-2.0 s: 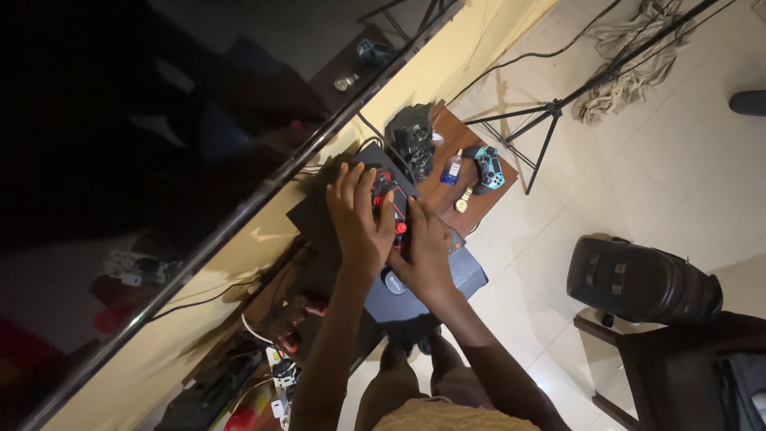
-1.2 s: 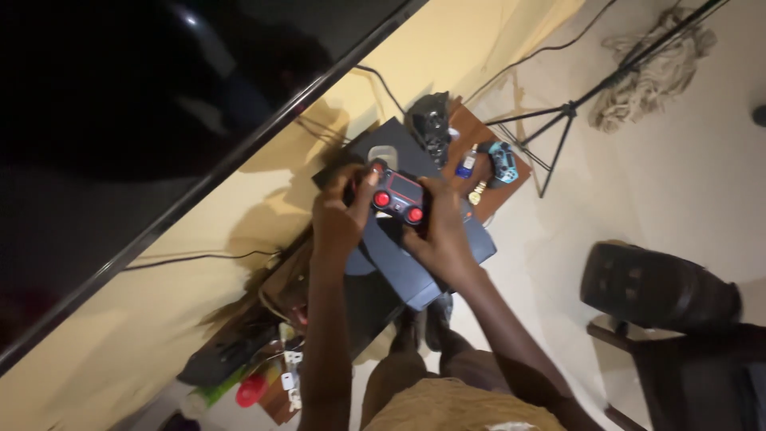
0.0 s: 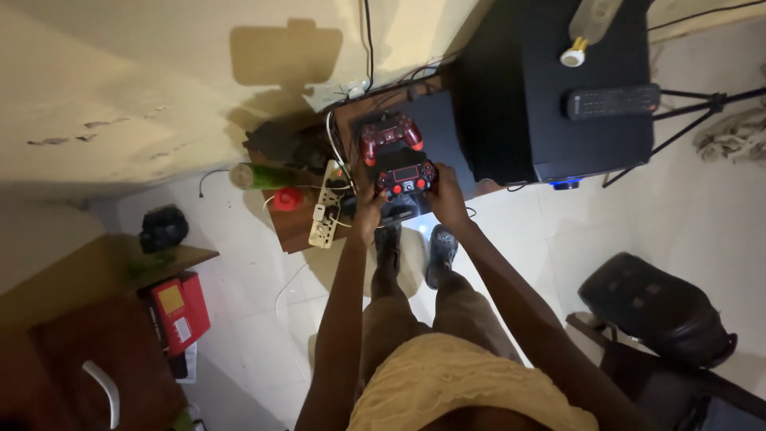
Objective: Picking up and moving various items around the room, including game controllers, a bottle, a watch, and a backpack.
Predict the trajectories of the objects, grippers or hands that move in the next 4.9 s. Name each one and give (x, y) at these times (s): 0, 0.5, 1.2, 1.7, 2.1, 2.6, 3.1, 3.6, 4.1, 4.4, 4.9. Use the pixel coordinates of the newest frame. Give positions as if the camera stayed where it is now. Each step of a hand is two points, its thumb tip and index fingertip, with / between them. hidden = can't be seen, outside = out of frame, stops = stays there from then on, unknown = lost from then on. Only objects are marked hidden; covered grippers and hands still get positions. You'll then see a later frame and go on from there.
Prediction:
black and red game controller: (406, 180) (392, 165) (400, 174) (400, 174) (400, 174) (400, 174) (400, 174) (400, 174) (400, 174) hidden hidden
frosted perfume bottle with white and gold cap: (591, 22) (591, 22) (591, 22) (591, 22) (591, 22) (594, 14) (592, 19) (614, 18) (652, 177) (676, 279) outside
left hand: (387, 193)/(389, 188) (375, 182)/(371, 169) (414, 197)/(409, 177) (568, 149)/(567, 127) (635, 35)/(639, 7) (618, 5)/outside outside (647, 15)/outside (712, 160)/(715, 148) (734, 270)/(731, 283) outside
right hand: (427, 193)/(432, 164) (413, 169)/(415, 145) (437, 201)/(444, 178) (576, 154)/(586, 129) (664, 53)/(683, 9) (619, 21)/outside (618, 25)/outside (657, 24)/outside (710, 197)/(756, 160) (731, 323)/outside outside

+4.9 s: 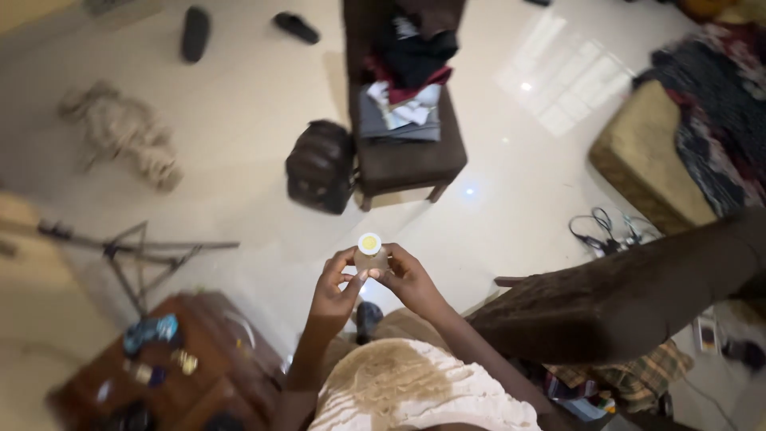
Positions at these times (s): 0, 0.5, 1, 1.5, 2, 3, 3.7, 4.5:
frosted perfume bottle with white and gold cap: (371, 255) (441, 164) (534, 136) (631, 98) (658, 8) outside outside outside
left hand: (363, 274)/(360, 250) (434, 171)/(440, 160) (526, 131)/(534, 130) (630, 93)/(631, 92) outside/(659, 1) outside outside outside
right hand: (372, 272)/(370, 255) (442, 167)/(439, 164) (534, 133)/(539, 129) (640, 94)/(643, 90) (666, 3)/(666, 0) outside outside outside

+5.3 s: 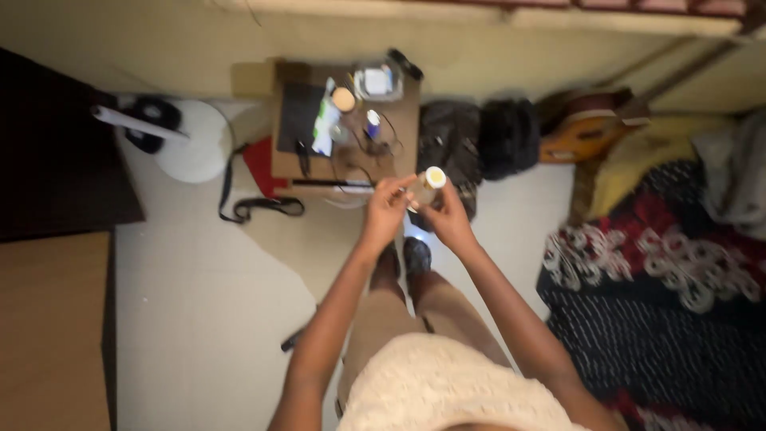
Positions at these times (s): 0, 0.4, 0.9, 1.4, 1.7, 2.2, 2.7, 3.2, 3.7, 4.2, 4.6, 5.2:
frosted perfume bottle with white and gold cap: (425, 187) (400, 122) (384, 108) (385, 116) (387, 126) (387, 126) (387, 126) (387, 126) hidden hidden hidden hidden
left hand: (411, 197)/(414, 180) (387, 128)/(389, 121) (381, 112)/(379, 101) (380, 119)/(378, 108) (371, 136)/(367, 122) (362, 195)/(351, 174) (420, 293)/(403, 284) outside outside outside outside outside
right hand: (413, 205)/(423, 177) (391, 131)/(400, 111) (383, 119)/(388, 103) (391, 130)/(398, 113) (398, 149)/(388, 127) (390, 201)/(367, 180) (437, 274)/(410, 274) outside outside outside outside outside

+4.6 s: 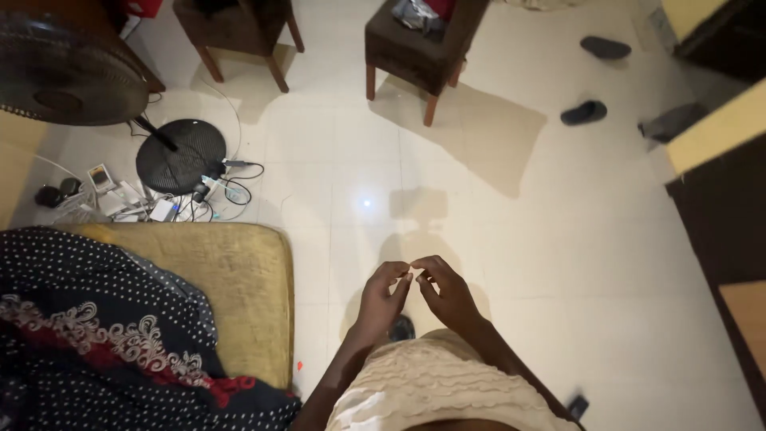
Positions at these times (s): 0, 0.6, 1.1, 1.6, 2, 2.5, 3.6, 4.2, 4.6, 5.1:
left hand: (410, 275)/(409, 270) (328, 105)/(327, 102) outside outside outside outside outside outside outside outside
right hand: (420, 280)/(414, 266) (340, 104)/(333, 97) (319, 1)/outside outside outside outside outside outside outside outside

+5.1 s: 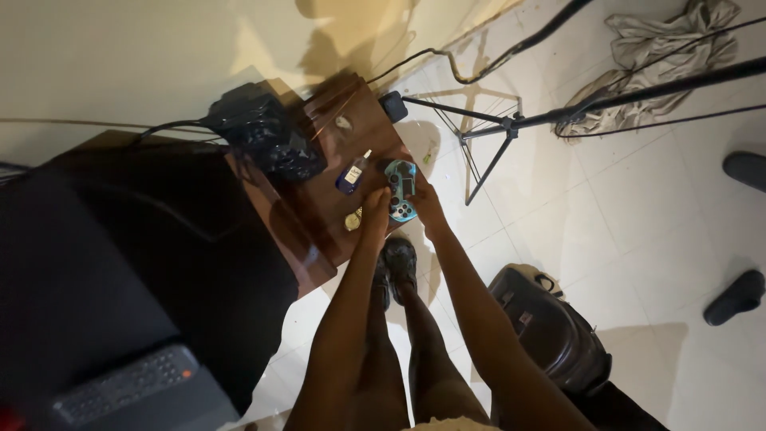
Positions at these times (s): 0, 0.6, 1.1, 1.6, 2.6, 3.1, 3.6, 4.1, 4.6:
blue camouflage game controller: (401, 190) (397, 296) outside outside (94, 380) (127, 309) (84, 346) (94, 366) (94, 366)
left hand: (388, 189)/(395, 195) (360, 328)/(372, 317) outside outside outside/(41, 417) (70, 329)/(112, 315) (56, 391)/(82, 378) outside outside
right hand: (406, 199)/(404, 171) (418, 342)/(414, 315) outside outside (93, 400)/(89, 376) (121, 328)/(121, 318) (98, 375)/(81, 356) outside outside

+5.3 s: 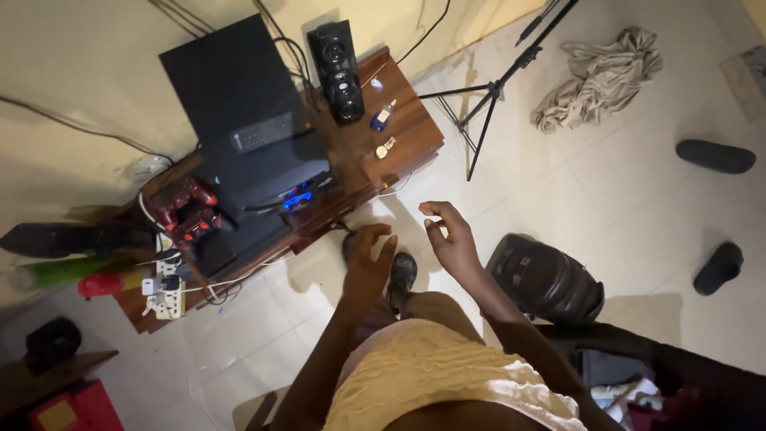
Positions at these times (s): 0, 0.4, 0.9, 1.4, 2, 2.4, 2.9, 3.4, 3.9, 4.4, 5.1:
clear and blue perfume bottle: (383, 116) (383, 116) (383, 116) (388, 112) (398, 106) (438, 135) (455, 196) (486, 353) outside outside outside
left hand: (394, 240)/(388, 230) (403, 156)/(396, 149) (394, 106)/(388, 102) (394, 117)/(383, 99) (395, 105)/(393, 97) (434, 131)/(430, 121) (451, 189)/(454, 180) (495, 349)/(496, 342) outside outside outside
right hand: (428, 221)/(423, 206) (422, 152)/(421, 141) (396, 114)/(394, 110) (394, 122)/(392, 117) (399, 98)/(396, 96) (439, 134)/(444, 125) (450, 204)/(467, 189) (485, 370)/(505, 365) outside outside outside

